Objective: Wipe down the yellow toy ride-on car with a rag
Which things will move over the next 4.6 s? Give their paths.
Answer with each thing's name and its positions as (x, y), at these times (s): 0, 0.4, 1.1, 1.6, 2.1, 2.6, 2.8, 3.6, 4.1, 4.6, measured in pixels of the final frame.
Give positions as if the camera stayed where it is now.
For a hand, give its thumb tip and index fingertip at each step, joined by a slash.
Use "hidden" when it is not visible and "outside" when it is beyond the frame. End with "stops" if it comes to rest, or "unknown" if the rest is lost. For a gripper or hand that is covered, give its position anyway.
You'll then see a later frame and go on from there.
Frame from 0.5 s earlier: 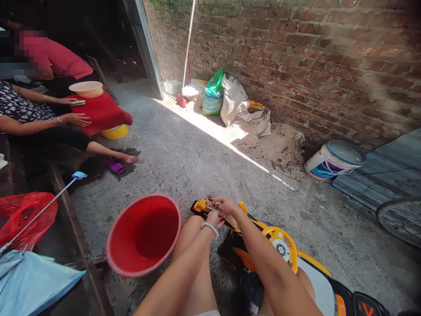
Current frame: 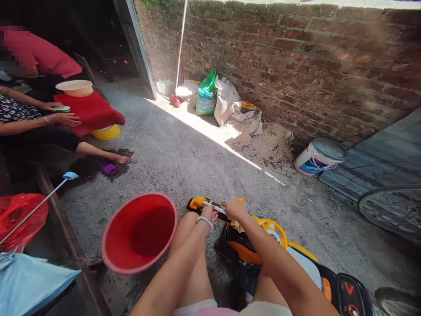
yellowish patterned rag: hidden hidden (247, 213) (230, 201) (247, 210) (264, 219) (265, 214) (306, 233) (270, 235) (271, 239)

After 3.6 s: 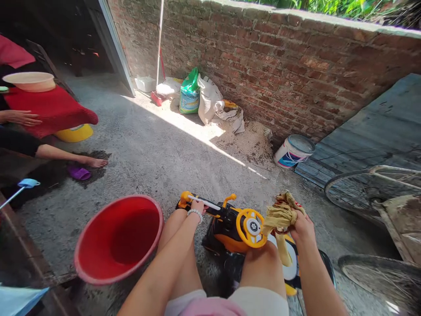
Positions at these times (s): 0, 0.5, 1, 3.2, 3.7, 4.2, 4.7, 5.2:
yellowish patterned rag: (281, 219) (251, 224) (252, 228) (212, 204) (241, 234) (245, 218) (259, 220) (249, 210)
right hand: (286, 209)/(286, 205) (239, 234)/(235, 229) (238, 224)/(234, 216) (206, 210)/(205, 209) (244, 234)/(237, 220) (239, 222)/(238, 214) (255, 223)/(260, 224) (248, 218)/(247, 211)

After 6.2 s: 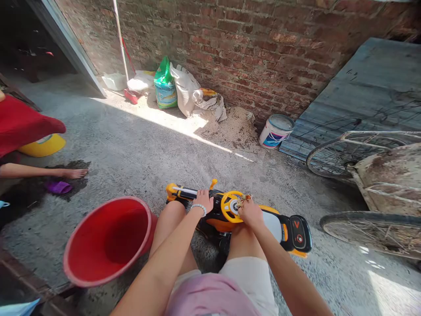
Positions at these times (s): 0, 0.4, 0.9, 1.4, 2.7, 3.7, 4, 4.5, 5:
yellowish patterned rag: (244, 202) (221, 217) (236, 212) (251, 191) (235, 210) (234, 208) (250, 204) (233, 210) (212, 204)
left hand: (212, 197)/(209, 193) (212, 198)/(210, 193) (212, 198)/(210, 193) (212, 197)/(209, 192) (211, 197)/(209, 192) (211, 197)/(209, 192) (211, 197)/(209, 192) (200, 228)/(201, 214) (190, 221)/(191, 208)
right hand: (241, 207)/(243, 205) (222, 224)/(222, 215) (238, 222)/(235, 217) (252, 198)/(251, 191) (230, 217)/(233, 215) (234, 223)/(231, 217) (251, 213)/(249, 205) (230, 225)/(228, 215) (211, 214)/(213, 199)

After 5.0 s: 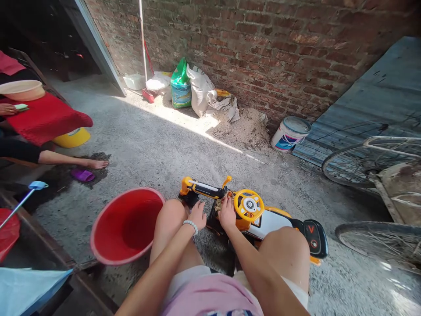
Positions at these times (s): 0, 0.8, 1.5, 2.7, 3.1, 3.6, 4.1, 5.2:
yellowish patterned rag: (224, 201) (224, 212) (231, 216) (211, 205) (217, 211) (227, 224) (260, 221) (238, 197)
left hand: (203, 215)/(204, 203) (208, 216)/(210, 205) (209, 210)/(209, 197) (201, 209)/(203, 198) (204, 208)/(205, 198) (210, 206)/(211, 195) (216, 209)/(219, 193) (223, 197)/(220, 189)
right hand: (222, 211)/(225, 197) (221, 219)/(217, 213) (226, 226)/(225, 218) (209, 215)/(206, 209) (215, 227)/(212, 228) (237, 231)/(230, 222) (251, 223)/(253, 215) (240, 202)/(234, 191)

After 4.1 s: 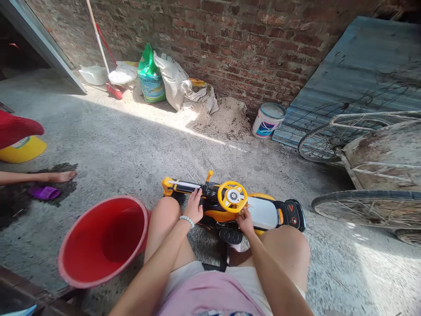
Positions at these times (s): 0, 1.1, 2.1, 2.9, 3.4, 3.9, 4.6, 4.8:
yellowish patterned rag: (244, 209) (220, 190) (233, 206) (200, 186) (194, 202) (219, 193) (222, 197) (225, 198)
left hand: (200, 206)/(201, 189) (205, 192)/(202, 185) (199, 198)/(198, 182) (188, 202)/(194, 187) (188, 203)/(194, 188) (194, 201)/(194, 186) (208, 197)/(211, 192) (207, 204)/(210, 199)
right hand: (236, 213)/(238, 204) (223, 194)/(215, 185) (236, 207)/(235, 201) (199, 181)/(196, 175) (193, 210)/(193, 210) (226, 179)/(223, 174) (226, 197)/(222, 193) (231, 196)/(229, 192)

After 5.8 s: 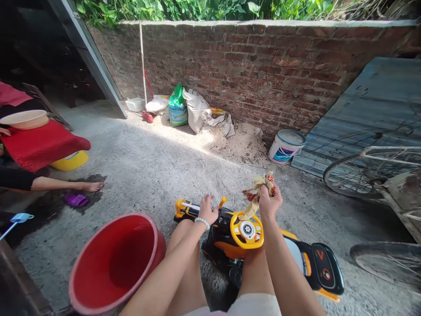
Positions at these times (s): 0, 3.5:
yellowish patterned rag: (258, 193) (263, 252)
left hand: (217, 207)/(215, 197) (219, 217)/(218, 210)
right hand: (262, 185)/(264, 181) (253, 269)/(249, 260)

